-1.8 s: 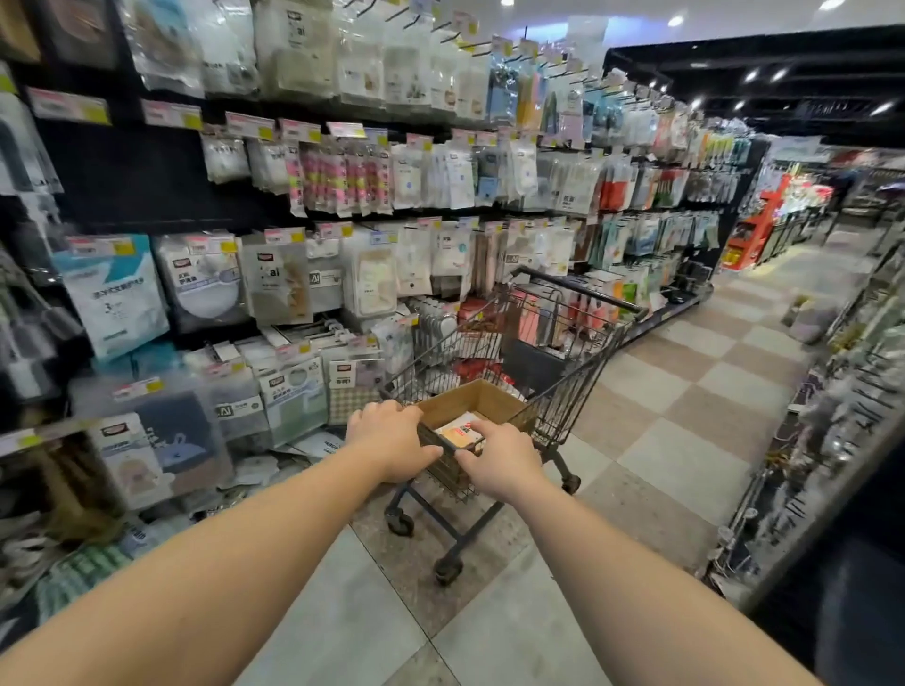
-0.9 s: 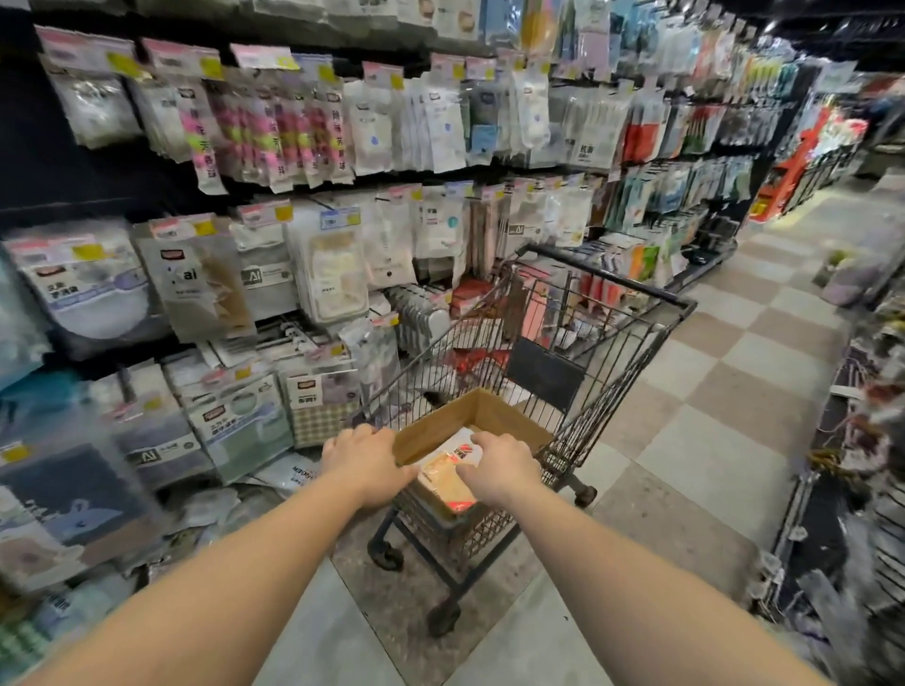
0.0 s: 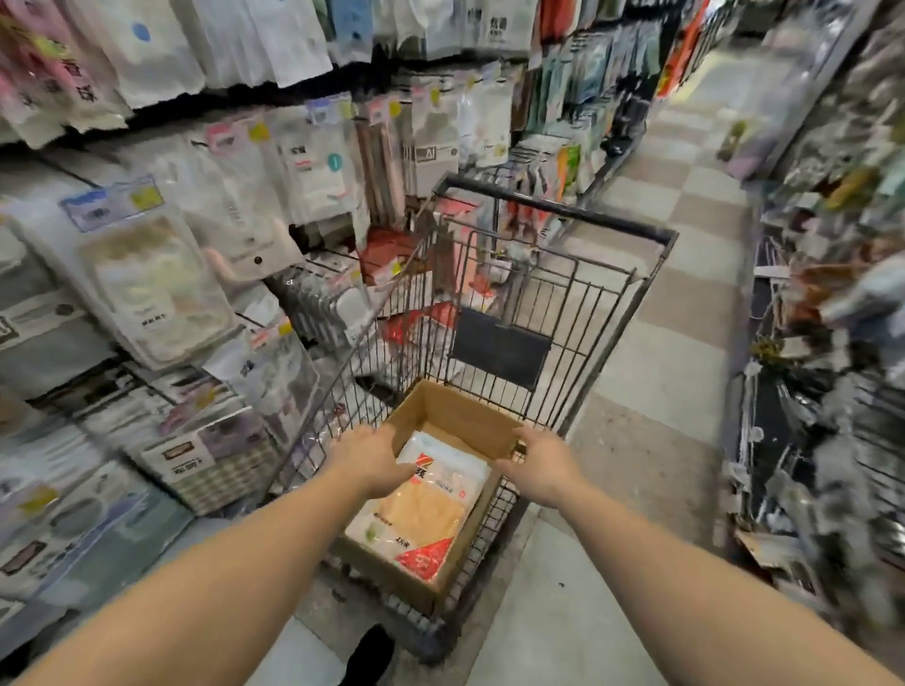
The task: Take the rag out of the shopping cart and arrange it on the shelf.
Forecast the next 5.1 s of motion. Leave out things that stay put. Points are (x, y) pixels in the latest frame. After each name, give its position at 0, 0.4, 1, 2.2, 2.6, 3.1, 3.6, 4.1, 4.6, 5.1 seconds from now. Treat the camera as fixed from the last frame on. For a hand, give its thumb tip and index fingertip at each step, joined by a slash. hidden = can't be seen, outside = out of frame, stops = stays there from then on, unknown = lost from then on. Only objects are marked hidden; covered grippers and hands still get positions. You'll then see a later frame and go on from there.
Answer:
orange dish towel packet: (421, 506) (421, 506) (421, 506) (450, 495) (457, 502) (515, 420) (751, 440) hidden hidden hidden
purple dish towel packet: hidden hidden hidden (402, 482) (407, 480) (440, 389) (606, 342) outside hidden hidden
left hand: (421, 464)/(390, 433) (400, 455)/(387, 426) (392, 510)/(383, 493) (388, 501)/(388, 495) (400, 477)/(400, 484) (418, 393)/(425, 389) (587, 340)/(587, 336) outside unknown
right hand: (491, 461)/(512, 428) (449, 465)/(477, 450) (430, 515)/(448, 506) (461, 497)/(460, 493) (473, 509)/(473, 497) (528, 447)/(531, 436) (778, 474)/(789, 480) unknown

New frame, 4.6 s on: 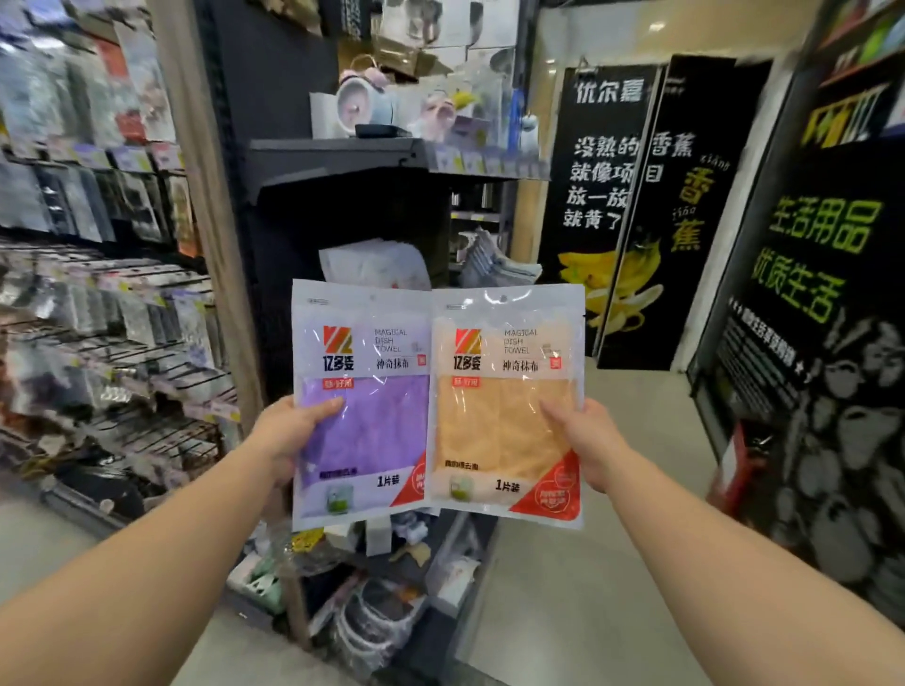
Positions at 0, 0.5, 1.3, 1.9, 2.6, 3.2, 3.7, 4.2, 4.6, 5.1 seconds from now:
orange dish towel packet: (506, 403) (547, 361) (479, 298) (445, 274) (435, 297) (442, 297) (462, 353) (462, 353) hidden hidden
purple dish towel packet: (362, 405) (431, 361) (406, 306) (410, 304) (438, 296) (453, 283) (456, 273) (453, 287) (445, 309) (451, 307)
left hand: (345, 405)/(341, 400) (413, 361)/(412, 357) (372, 317)/(373, 313) (356, 332)/(339, 332) (379, 333)/(366, 331) (395, 319)/(395, 311) (411, 298)/(406, 297) (406, 315)/(400, 318) (403, 332)/(362, 329) (423, 322)/(364, 301)
right hand: (536, 402)/(536, 404) (575, 358)/(578, 359) (496, 293)/(493, 293) (443, 275)/(442, 274) (436, 303)/(426, 297) (433, 318)/(433, 308) (442, 274)/(441, 282) (440, 298)/(440, 296) (439, 318)/(436, 313) (431, 307)/(425, 299)

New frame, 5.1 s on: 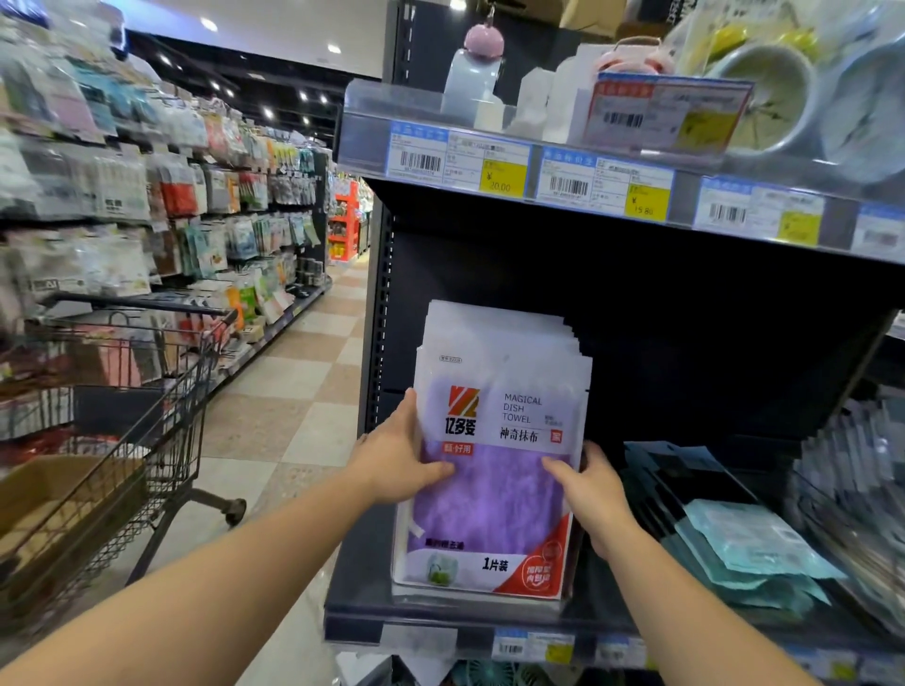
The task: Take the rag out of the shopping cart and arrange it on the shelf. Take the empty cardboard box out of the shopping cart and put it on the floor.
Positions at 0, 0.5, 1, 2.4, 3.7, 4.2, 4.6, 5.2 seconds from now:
purple dish towel packet: (491, 470) (494, 470) (492, 465) (492, 471) (414, 499) hidden hidden hidden
left hand: (462, 463)/(415, 381) (470, 423)/(453, 383) (465, 448)/(441, 389) (453, 479)/(439, 456) outside outside outside outside
right hand: (541, 455)/(553, 438) (527, 427)/(547, 411) (526, 444)/(534, 429) (536, 505)/(542, 494) (48, 525)/(129, 455) outside outside (3, 393)/(50, 373)

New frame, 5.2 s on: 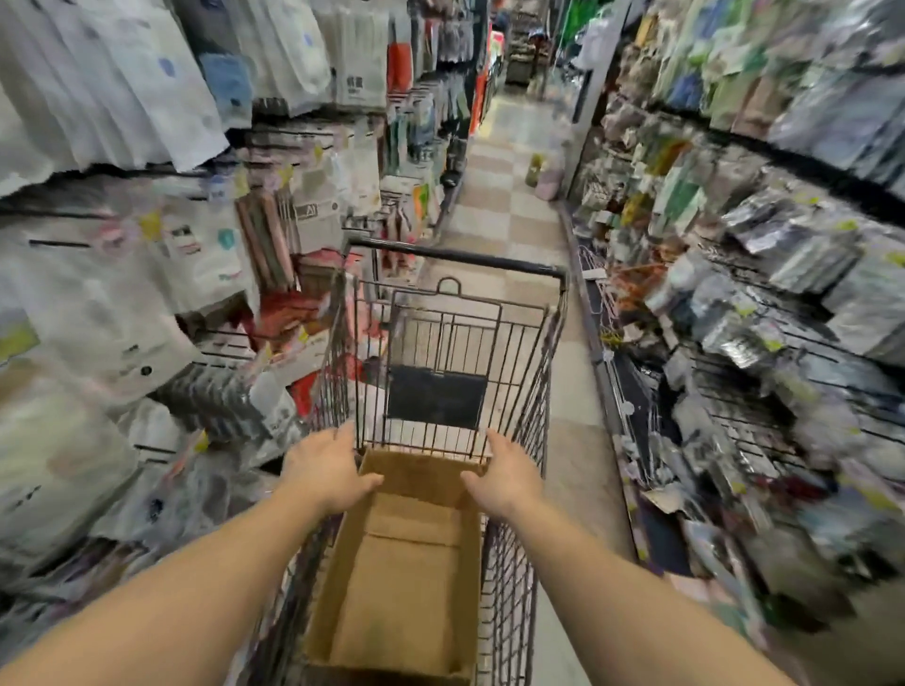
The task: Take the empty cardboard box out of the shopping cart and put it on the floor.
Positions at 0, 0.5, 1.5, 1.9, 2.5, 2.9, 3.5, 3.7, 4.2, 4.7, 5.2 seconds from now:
open brown cardboard box: (403, 569) (403, 569) (404, 547) (405, 471) (352, 496) outside hidden hidden hidden hidden hidden
left hand: (388, 467)/(350, 412) (388, 502)/(358, 459) (338, 549)/(335, 521) (336, 475)/(327, 445) (222, 564)/(183, 524) outside unknown
right hand: (460, 469)/(487, 424) (450, 512)/(476, 480) (473, 567)/(481, 546) (490, 483)/(496, 464) (464, 455)/(458, 429) (259, 674)/(253, 611) unknown

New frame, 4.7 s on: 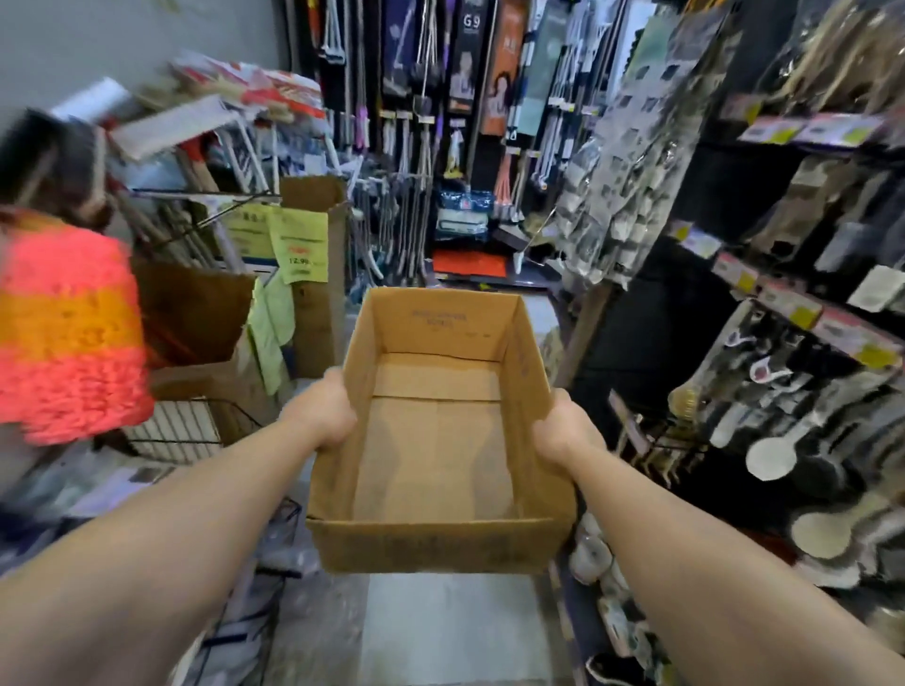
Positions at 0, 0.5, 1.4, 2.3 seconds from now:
open brown cardboard box: (440, 430) (396, 332) (405, 289) (386, 328)
left hand: (349, 403)/(343, 378) (328, 311)/(327, 298) (359, 285)/(354, 287) (353, 334)/(353, 338)
right hand: (544, 417)/(548, 399) (467, 323)/(471, 312) (452, 283)/(452, 282) (425, 339)/(425, 338)

